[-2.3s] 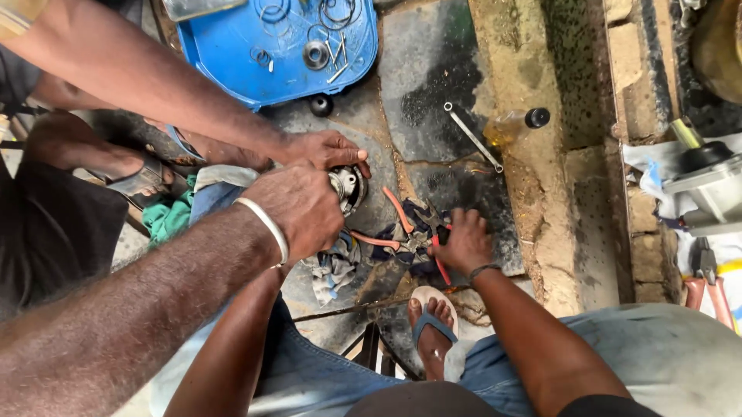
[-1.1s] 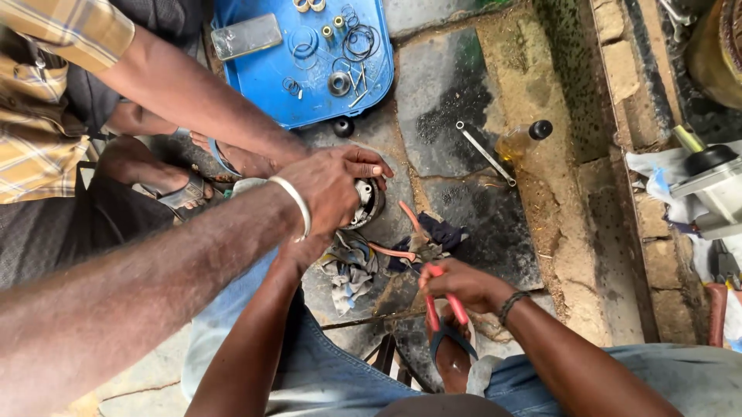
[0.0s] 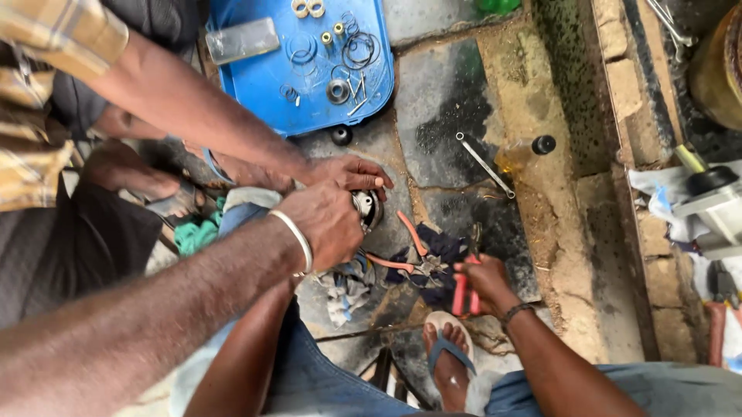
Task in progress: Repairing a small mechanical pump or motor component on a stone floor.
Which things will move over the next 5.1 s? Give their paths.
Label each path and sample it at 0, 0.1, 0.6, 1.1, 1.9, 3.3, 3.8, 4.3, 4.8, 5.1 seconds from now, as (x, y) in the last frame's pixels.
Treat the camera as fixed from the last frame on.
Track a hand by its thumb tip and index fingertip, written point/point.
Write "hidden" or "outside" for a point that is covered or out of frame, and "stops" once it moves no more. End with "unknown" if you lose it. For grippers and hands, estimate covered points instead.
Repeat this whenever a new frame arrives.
red-handled pliers: (468, 276) (457, 261) (438, 234) (390, 222) (398, 224) (406, 234) (404, 208) (411, 232) (398, 201) (406, 196)
round metal pump assembly: (365, 208) (361, 201) (367, 195) (368, 192) (365, 200) (364, 196) (367, 194) (363, 199) (368, 198) (369, 196)
left hand: (368, 198)/(387, 187) (374, 186)/(386, 188) (335, 231)/(324, 226) (336, 232)/(319, 229) (379, 169)/(396, 169) (350, 209)/(394, 154) (365, 187)/(395, 165) (385, 165)/(402, 172) (358, 178)/(373, 160) (367, 179)/(379, 161)
right hand: (458, 265)/(464, 262) (448, 254)/(456, 251) (445, 254)/(441, 229) (390, 230)/(381, 205) (402, 233)/(394, 221) (415, 249)/(404, 240) (386, 231)/(380, 230) (406, 257)/(401, 239) (385, 232)/(388, 219) (395, 228)/(388, 208)

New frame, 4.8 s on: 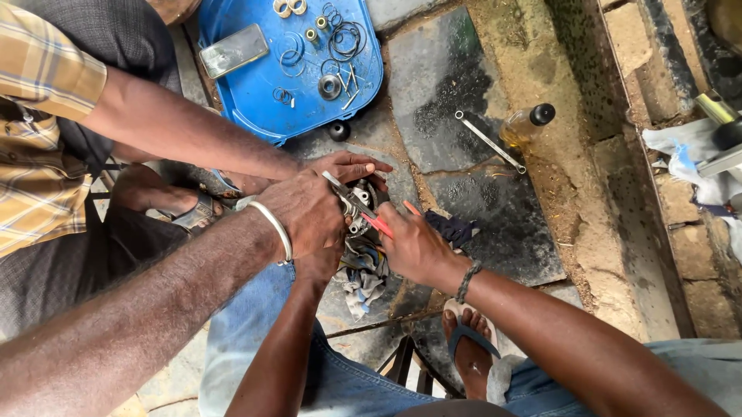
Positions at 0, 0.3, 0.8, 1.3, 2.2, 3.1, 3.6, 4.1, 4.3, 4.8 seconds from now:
red-handled pliers: (364, 214) (369, 207) (385, 225) (454, 226) (514, 197) stops
orange-handled pliers: (412, 211) (412, 211) (412, 211) (412, 211) (403, 216) (370, 130) (360, 142) (356, 144) (355, 144) (351, 152)
round metal pump assembly: (361, 205) (362, 202) (367, 191) (348, 208) (357, 209) (361, 208) stops
left hand: (347, 187)/(363, 166) (357, 187)/(370, 167) (376, 167)/(398, 168) (351, 182)/(368, 170) (366, 169)/(389, 173) (329, 224)/(320, 222) (326, 249)/(312, 252) (332, 252)/(317, 255) stops
right hand: (385, 236)/(387, 223) (395, 231)/(385, 212) (414, 236)/(399, 217) (461, 233)/(451, 216) (429, 219)/(429, 231) (395, 150)/(369, 82) (376, 173)/(362, 113) (378, 179)/(366, 119) (375, 180)/(361, 123) (368, 186)/(354, 131)

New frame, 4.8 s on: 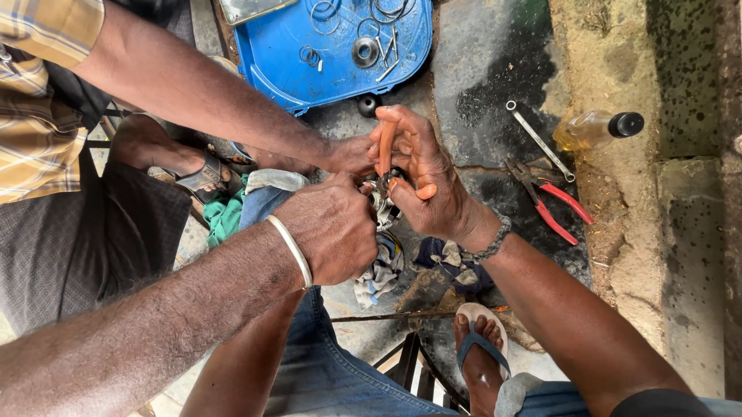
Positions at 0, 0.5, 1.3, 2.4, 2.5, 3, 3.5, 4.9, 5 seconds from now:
orange-handled pliers: (392, 168) (388, 185) (420, 191) (440, 167) (438, 163) (498, 168) hidden (528, 224) (488, 244)
left hand: (347, 250)/(326, 249) (345, 246)/(326, 251) (346, 245)/(327, 247) (339, 218)/(322, 229) (308, 179)/(298, 191) (299, 205)/(300, 213) (306, 200)/(325, 208) (339, 202)/(348, 199) (322, 197)/(324, 203)
right hand: (393, 179)/(386, 115) (397, 196)/(386, 134) (405, 196)/(380, 138) (388, 165)/(379, 130) (384, 164)/(377, 104) (423, 163)/(434, 80) (429, 223)/(463, 174) (444, 187)/(446, 128) (447, 194)/(445, 117)

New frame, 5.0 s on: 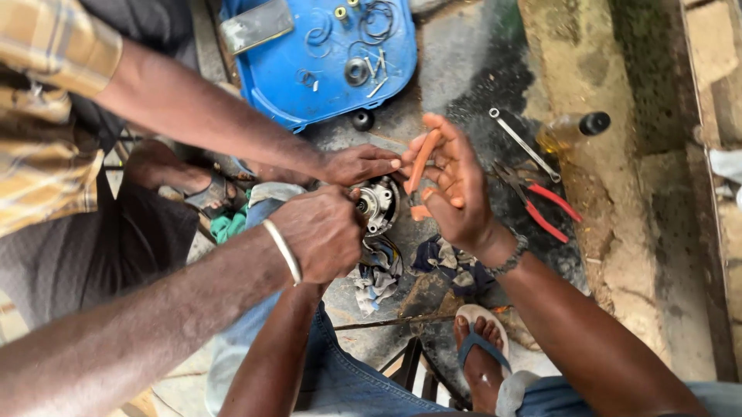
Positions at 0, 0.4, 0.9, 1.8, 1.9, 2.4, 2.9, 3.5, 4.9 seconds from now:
orange-handled pliers: (421, 185) (390, 194) (387, 192) (408, 198) (407, 203) (415, 191) (402, 206) (419, 201) (434, 230)
round metal pump assembly: (377, 205) (378, 208) (380, 208) (407, 196) (394, 200) (375, 192) (387, 180) (383, 197) (378, 196)
left hand: (316, 198)/(319, 205) (337, 239)/(324, 248) (349, 251)/(336, 253) (407, 182)/(419, 177) (410, 175)/(425, 169) (416, 146)/(431, 155) (417, 149)/(433, 155) (420, 149)/(433, 157) (380, 162)/(396, 154)
right hand: (433, 190)/(429, 118) (409, 196)/(423, 122) (404, 198)/(417, 126) (405, 200)/(405, 151) (398, 208)/(393, 159) (407, 204)/(397, 158) (385, 204)/(383, 181) (407, 216)/(404, 155) (427, 246)/(443, 189)

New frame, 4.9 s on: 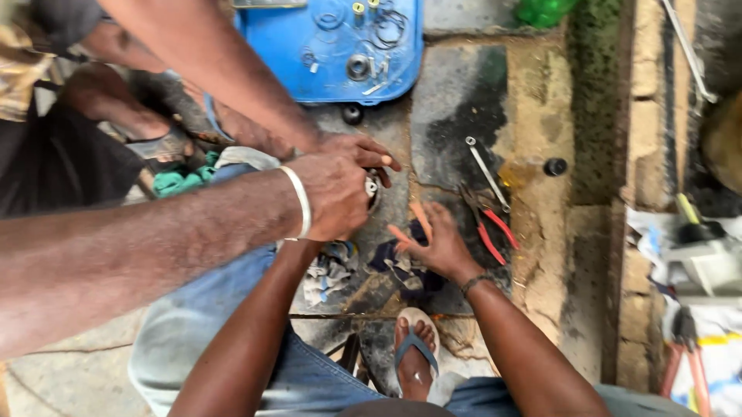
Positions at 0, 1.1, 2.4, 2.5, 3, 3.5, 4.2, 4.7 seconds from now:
red-handled pliers: (485, 222) (435, 220) (460, 241) (459, 242) (448, 236) (414, 205) (406, 216) (403, 227)
orange-handled pliers: (413, 234) (405, 249) stops
round metal pump assembly: (371, 188) (402, 178) (433, 172) (438, 167) (403, 183) hidden hidden hidden
left hand: (385, 156)/(399, 153) (392, 152)/(394, 143) (422, 161)/(427, 157) (432, 165)/(434, 158) (369, 159)/(362, 153) (368, 135)/(368, 111) (356, 188)/(354, 162) (396, 142)/(391, 116)
right hand: (398, 247)/(425, 199) (415, 252)/(422, 238) (437, 272)/(444, 260) (437, 273)/(444, 260) (432, 268)/(437, 250) (391, 216)/(398, 208) (391, 227)/(402, 218) (387, 229)/(401, 228)

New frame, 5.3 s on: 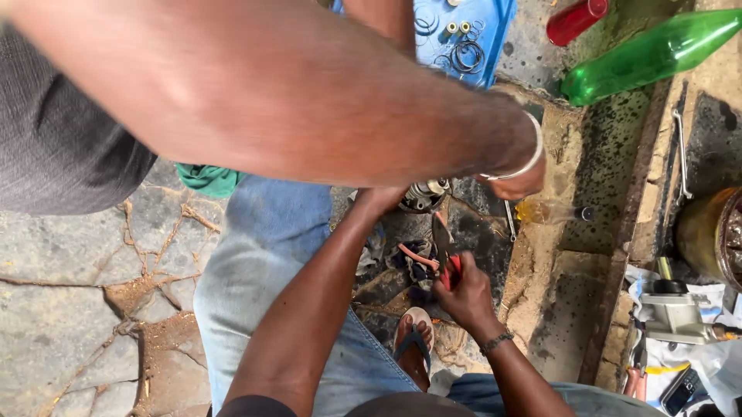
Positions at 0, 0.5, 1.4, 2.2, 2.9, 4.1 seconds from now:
red-handled pliers: (448, 259) (471, 241) stops
left hand: (423, 160)/(415, 138) (421, 165)/(414, 141) (411, 178)/(405, 155) (353, 200)/(351, 178) (359, 213)/(358, 193) (426, 172)/(422, 154)
right hand: (441, 281)/(454, 272) (442, 192)/(456, 174) (435, 182)/(446, 164) (435, 190)/(456, 163) (442, 201)/(429, 189) (435, 211)/(436, 187)

